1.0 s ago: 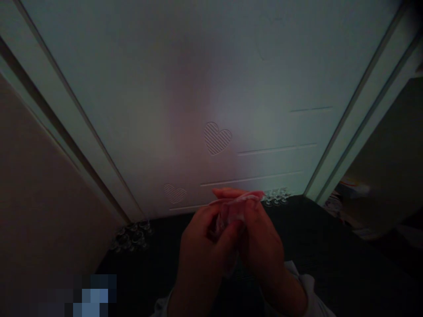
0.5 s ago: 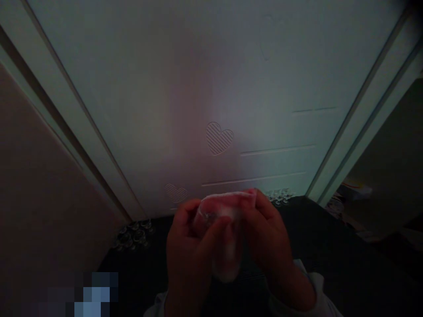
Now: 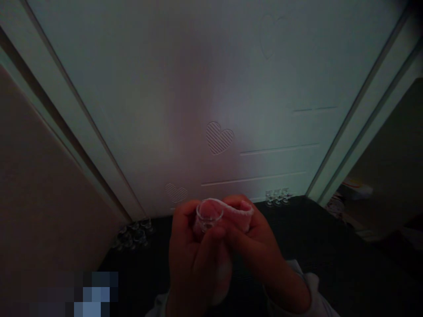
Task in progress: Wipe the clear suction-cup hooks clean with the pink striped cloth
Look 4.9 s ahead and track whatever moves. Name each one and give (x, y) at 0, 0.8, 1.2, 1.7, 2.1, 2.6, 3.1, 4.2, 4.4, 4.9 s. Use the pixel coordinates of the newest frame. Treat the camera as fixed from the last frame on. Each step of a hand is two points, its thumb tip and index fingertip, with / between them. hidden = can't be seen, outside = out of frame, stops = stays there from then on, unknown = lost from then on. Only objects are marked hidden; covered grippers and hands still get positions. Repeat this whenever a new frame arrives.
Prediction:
pink and white striped cloth: (226, 231) (226, 231) (232, 243) (226, 234) (219, 236) (215, 234) (219, 238) (214, 242) (221, 231) (214, 235)
small clear stemmed glass: (210, 217) (211, 213) (232, 218) (225, 200) (211, 207) (205, 210) (212, 214) (209, 211) (207, 209) (201, 202)
left hand: (220, 219)/(209, 210) (220, 213)/(213, 205) (215, 215)/(219, 212) (209, 217)/(222, 221) (216, 216)/(199, 205) (214, 214)/(201, 195) (220, 218)/(206, 201) (213, 212)/(205, 200) (214, 215)/(201, 199) (208, 208)/(193, 192)
right hand: (214, 225)/(217, 216) (209, 230)/(208, 208) (232, 213)/(228, 201) (221, 216)/(217, 197) (216, 221)/(204, 198) (225, 222)/(212, 203) (227, 210)/(219, 210) (234, 205)/(238, 205) (232, 209)/(232, 199) (221, 220)/(212, 200)

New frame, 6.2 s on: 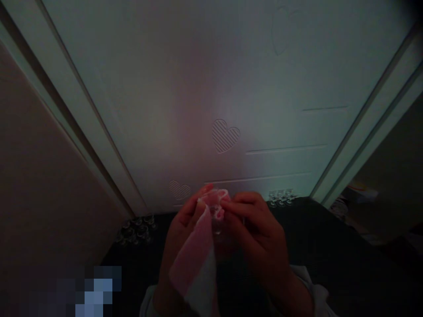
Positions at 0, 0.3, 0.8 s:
pink and white striped cloth: (202, 251) (206, 254) (211, 254)
small clear stemmed glass: (219, 216) (222, 209) (223, 202)
right hand: (225, 216)/(216, 205) (226, 216)/(224, 207) (221, 213)/(226, 201)

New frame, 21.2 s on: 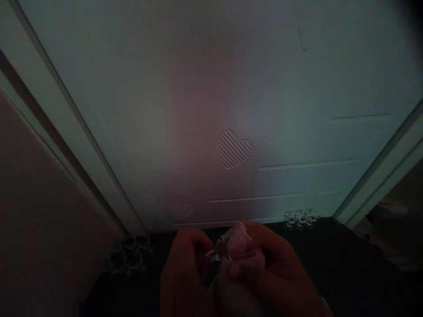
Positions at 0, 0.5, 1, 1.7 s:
pink and white striped cloth: (241, 262) (241, 264) (244, 260) (240, 251)
small clear stemmed glass: (221, 249) (220, 246) (216, 248) (209, 253)
right hand: (223, 268)/(229, 265) (227, 258)/(234, 255) (230, 267)/(223, 234) (232, 251)/(226, 222)

